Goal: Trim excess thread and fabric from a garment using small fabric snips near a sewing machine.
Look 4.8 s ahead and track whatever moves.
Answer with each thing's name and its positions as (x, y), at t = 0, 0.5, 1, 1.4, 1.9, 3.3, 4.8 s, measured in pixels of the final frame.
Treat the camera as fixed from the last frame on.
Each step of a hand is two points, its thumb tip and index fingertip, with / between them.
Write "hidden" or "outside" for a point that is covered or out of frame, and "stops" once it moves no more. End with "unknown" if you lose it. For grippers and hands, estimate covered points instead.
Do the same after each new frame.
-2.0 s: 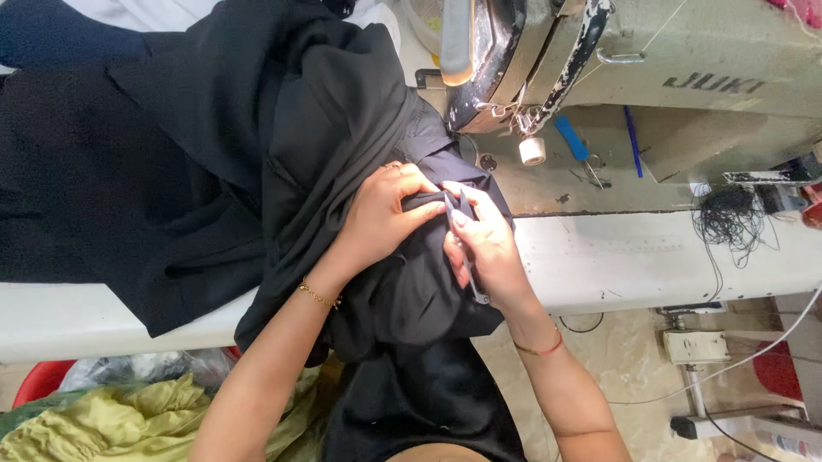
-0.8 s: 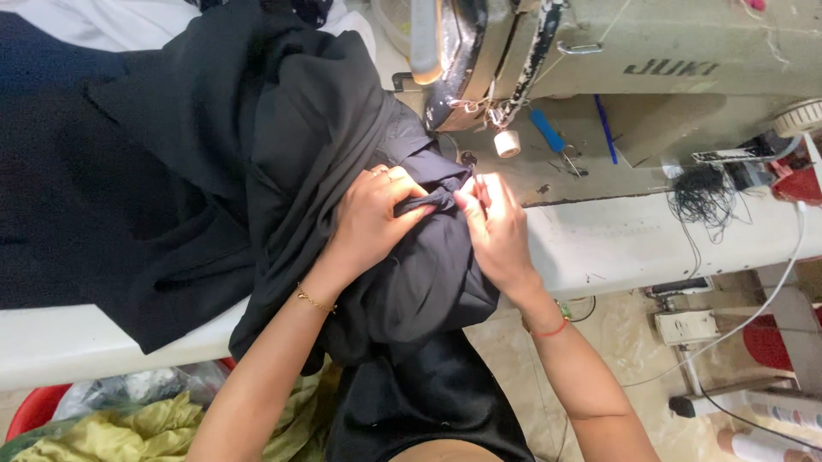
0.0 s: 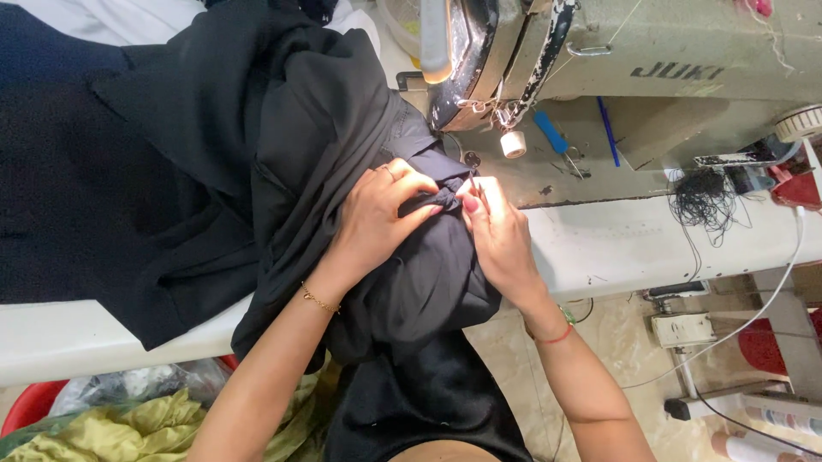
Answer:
small metal thread snips: (482, 205) (455, 226) (482, 220) (468, 248) stops
left hand: (437, 210)/(430, 194) (427, 208)/(420, 202) (432, 206)/(420, 199) (428, 207)/(418, 197) (427, 209)/(422, 198) (431, 213)/(415, 203) (429, 212)/(417, 202)
right hand: (468, 196)/(465, 197) (435, 230)/(454, 223) (478, 204)/(462, 219) (451, 221)/(436, 187) (451, 223)/(433, 195) stops

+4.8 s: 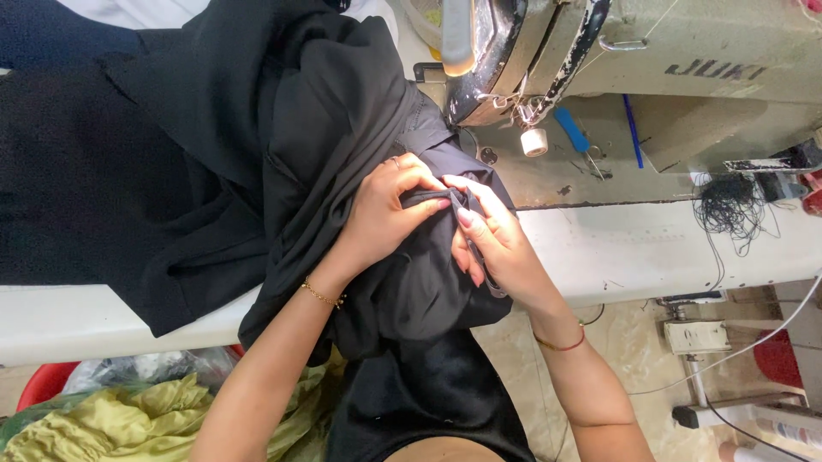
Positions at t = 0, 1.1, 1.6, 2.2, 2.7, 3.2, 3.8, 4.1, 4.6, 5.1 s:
small metal thread snips: (475, 245) (471, 246) (485, 244) (505, 219) (492, 223) (481, 234) (479, 226) (482, 225) (501, 209) (487, 223)
left hand: (443, 203)/(431, 192) (445, 204)/(432, 193) (447, 204)/(436, 194) (448, 207)/(438, 196) (444, 206)/(437, 196) (440, 215)/(436, 201) (436, 210)/(429, 200) (439, 215)/(430, 202) (458, 206)/(441, 207) (443, 184)/(428, 188)
right hand: (464, 213)/(445, 185) (468, 206)/(447, 178) (482, 202)/(451, 179) (480, 215)/(485, 179) (473, 222)/(471, 220) (480, 201)/(470, 211) (457, 217)/(468, 201) (454, 210)/(470, 224) (472, 197)/(481, 216) (468, 225)/(488, 224)

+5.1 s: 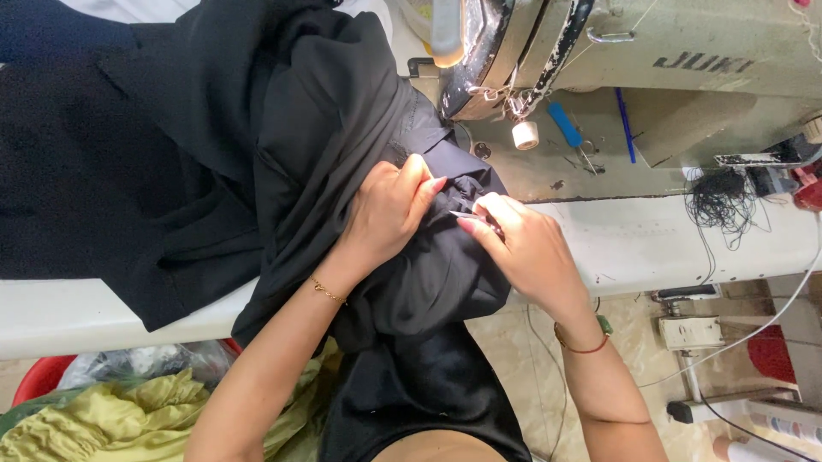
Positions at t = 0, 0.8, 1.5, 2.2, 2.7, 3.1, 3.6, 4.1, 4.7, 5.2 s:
black garment: (351, 176) (348, 175) (338, 180) (327, 182) (303, 211) (351, 185) (341, 194) (345, 190) (375, 185) (350, 203)
small metal thread snips: (483, 221) (487, 212) (489, 207) (456, 191) (522, 227) (468, 216) (501, 214) (471, 268) (491, 175) (473, 176)
left hand: (439, 182)/(424, 186) (424, 169)/(412, 186) (394, 220)/(406, 208) (391, 210)/(374, 193) (162, 109)/(134, 100) (426, 225)/(396, 213) (406, 214)/(378, 210) (412, 180)/(388, 155) (426, 211)/(429, 172) (413, 210)/(422, 169)
right hand: (464, 223)/(484, 221) (451, 218)/(462, 202) (467, 204)/(470, 189) (432, 182)/(427, 176) (504, 219)/(504, 196) (440, 217)/(441, 178) (480, 201)/(477, 178) (443, 246)/(439, 198) (452, 187)/(451, 164) (445, 193)/(449, 180)

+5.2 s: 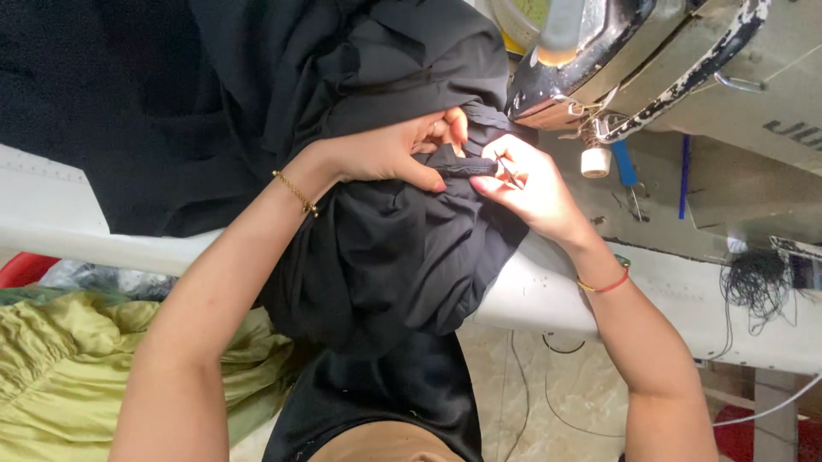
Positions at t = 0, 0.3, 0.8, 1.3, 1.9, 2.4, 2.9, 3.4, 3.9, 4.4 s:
small metal thread snips: (510, 173) (509, 170) (506, 164) (499, 198) (496, 215) (496, 214) (493, 219) (516, 196) stops
left hand: (438, 192)/(460, 151) (452, 185)/(454, 162) (437, 190)/(452, 160) (443, 201)/(456, 166) (449, 208)/(456, 167) (452, 169)/(458, 171) stops
right hand: (475, 184)/(482, 171) (472, 179)/(478, 161) (473, 176)/(482, 161) (461, 177)/(470, 161) (472, 188)/(469, 173) (474, 190)/(465, 173) (474, 194)/(466, 183) (481, 193)/(515, 159) (502, 172)/(479, 167) (503, 164)/(491, 180)

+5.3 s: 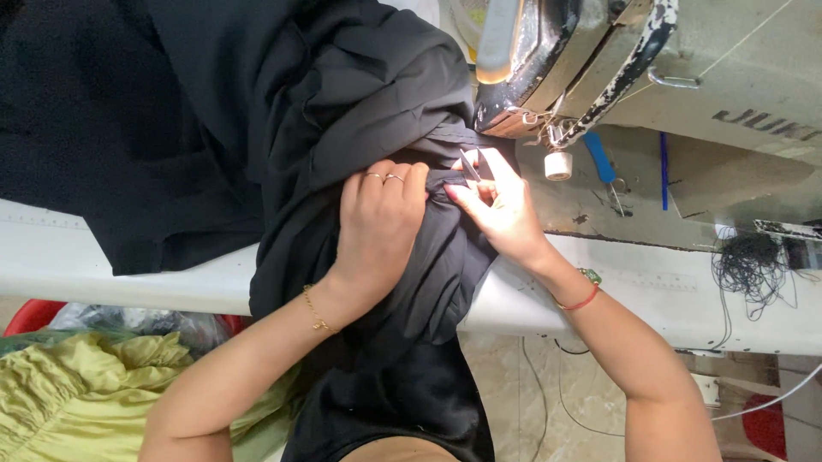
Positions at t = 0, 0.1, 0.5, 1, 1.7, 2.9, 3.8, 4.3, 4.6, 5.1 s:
small metal thread snips: (479, 177) (485, 175) (494, 171) (470, 192) (466, 195) (470, 197) (470, 197) (470, 198) (471, 197) (484, 216)
left hand: (424, 193)/(418, 180) (425, 190)/(431, 161) (455, 184)/(439, 166) (444, 180)/(439, 176) (440, 184)/(433, 180) (445, 186)/(430, 182) (442, 182)/(436, 180) (443, 182)/(438, 181) (443, 184)/(438, 182) (449, 186)/(449, 184)
right hand: (450, 192)/(459, 171) (453, 187)/(465, 169) (464, 184)/(470, 163) (461, 195)/(454, 161) (455, 205)/(449, 169) (458, 200)/(450, 167) (460, 199)/(447, 163) (461, 197)/(448, 160) (461, 198)/(449, 157) (471, 188)/(446, 164)

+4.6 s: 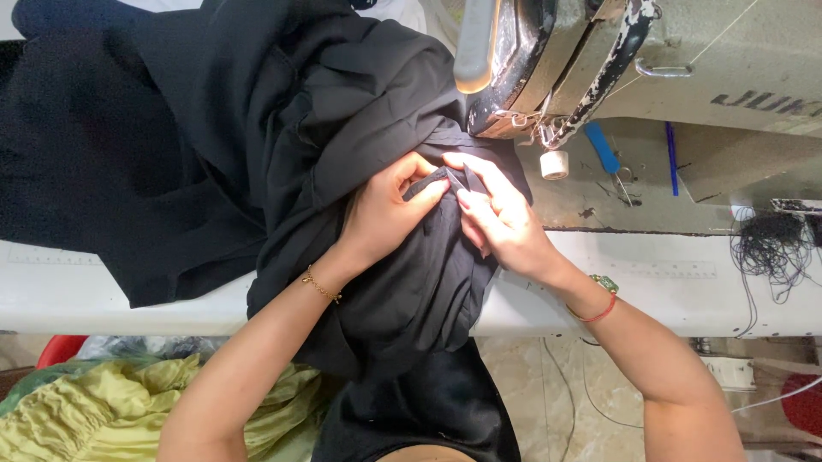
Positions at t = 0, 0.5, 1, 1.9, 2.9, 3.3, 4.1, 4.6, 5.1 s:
small metal thread snips: (473, 199) (487, 217) (483, 212) (475, 198) (473, 196) (474, 196) (481, 214) (494, 184) (492, 190)
left hand: (444, 187)/(439, 186) (450, 190)/(449, 187) (448, 187)/(441, 179) (446, 184)/(437, 177) (442, 182)/(443, 163) (442, 183)/(445, 164) (445, 182)/(444, 167) (447, 200)/(442, 179) (431, 204)/(429, 185)
right hand: (462, 201)/(448, 161) (472, 190)/(445, 168) (470, 192)/(454, 164) (465, 198)/(451, 166) (464, 197)/(452, 161) (467, 195)/(452, 162) (471, 192)/(451, 165) (482, 185)/(476, 166) (457, 201)/(470, 176)

